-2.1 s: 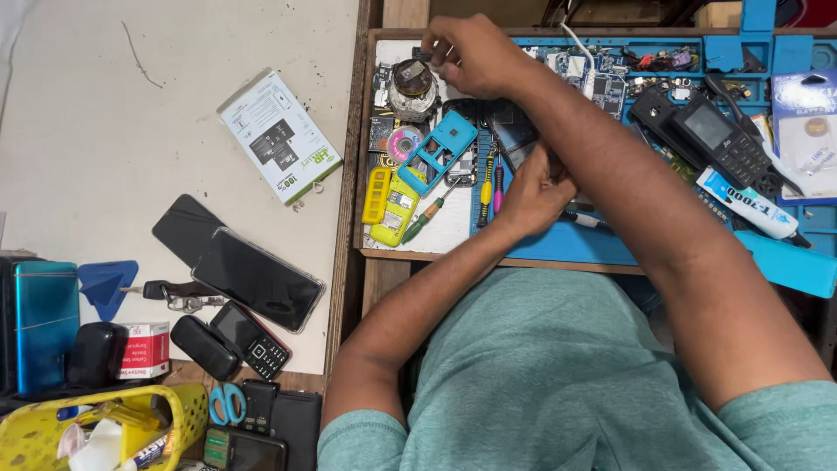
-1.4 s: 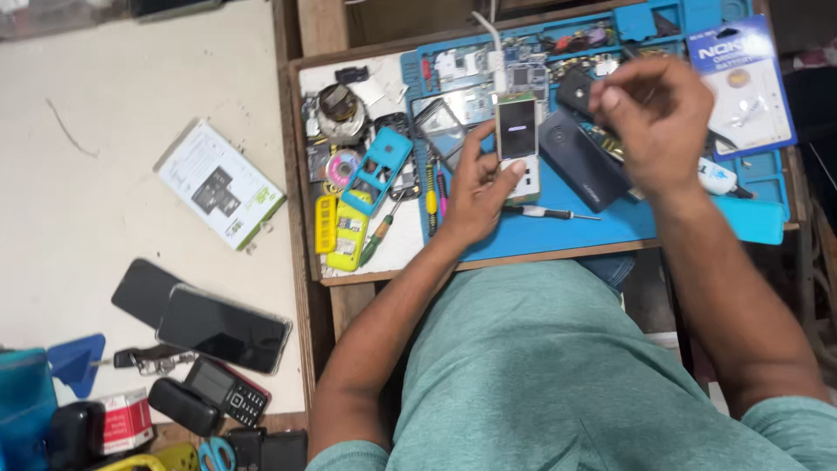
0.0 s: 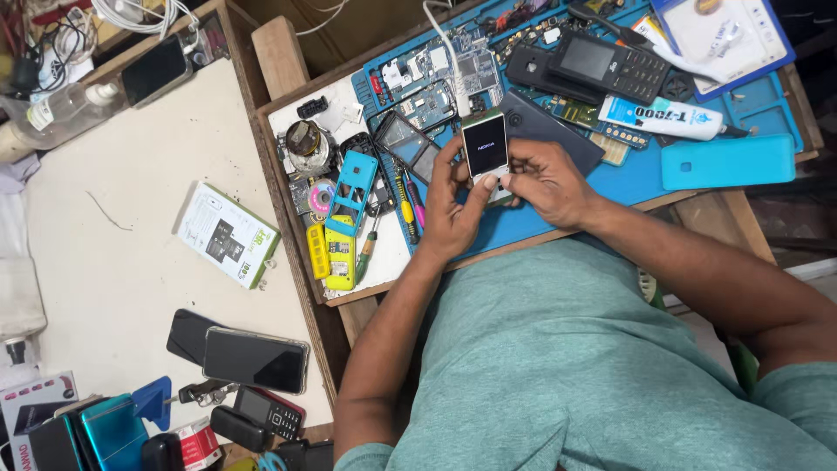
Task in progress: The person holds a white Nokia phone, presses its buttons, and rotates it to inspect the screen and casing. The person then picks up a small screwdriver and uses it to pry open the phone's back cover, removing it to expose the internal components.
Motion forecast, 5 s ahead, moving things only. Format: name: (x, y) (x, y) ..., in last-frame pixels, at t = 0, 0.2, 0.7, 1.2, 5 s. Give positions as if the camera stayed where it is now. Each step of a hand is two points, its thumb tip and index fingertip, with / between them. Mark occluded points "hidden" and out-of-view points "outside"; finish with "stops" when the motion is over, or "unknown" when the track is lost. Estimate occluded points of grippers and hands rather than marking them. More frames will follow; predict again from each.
white Nokia phone: (488, 157) (484, 155) (364, 137) (368, 141) (458, 155)
left hand: (491, 180)/(469, 136) (487, 180)/(464, 134) (377, 162)/(337, 121) (378, 165)/(335, 127) (461, 167)/(436, 131)
right hand: (506, 177)/(487, 169) (500, 178)/(485, 172) (463, 260)/(444, 234) (423, 268)/(412, 243) unknown

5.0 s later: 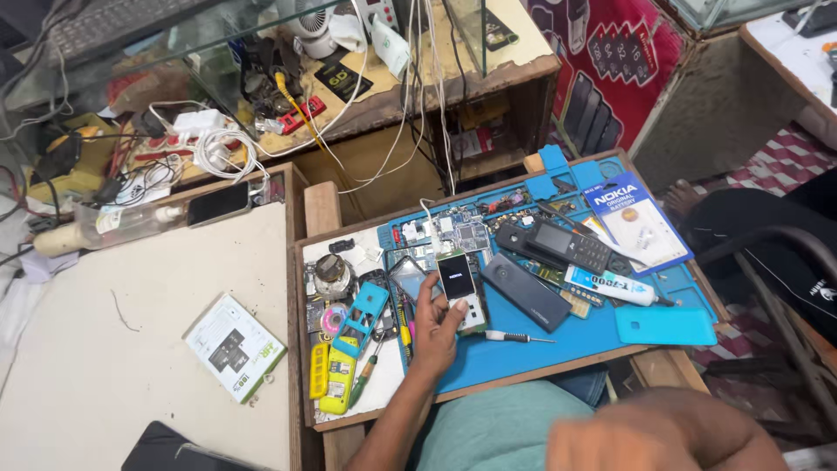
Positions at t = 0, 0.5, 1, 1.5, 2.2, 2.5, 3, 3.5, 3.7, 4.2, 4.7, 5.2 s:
left hand: (463, 303)/(446, 272) (463, 310)/(446, 278) (464, 312)/(447, 280) (464, 312)/(446, 279) (465, 311)/(446, 279) (465, 311)/(445, 278) (474, 315)/(458, 279) stops

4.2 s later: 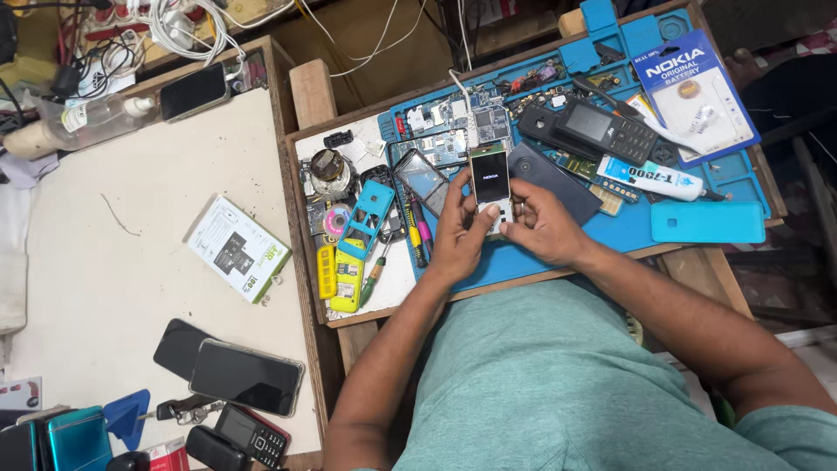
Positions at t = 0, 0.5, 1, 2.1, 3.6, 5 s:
right hand: (502, 228)/(488, 196) (501, 228)/(488, 197) (501, 228)/(488, 198) (500, 229)/(487, 198) (491, 249)/(506, 153) (491, 248)/(505, 154)

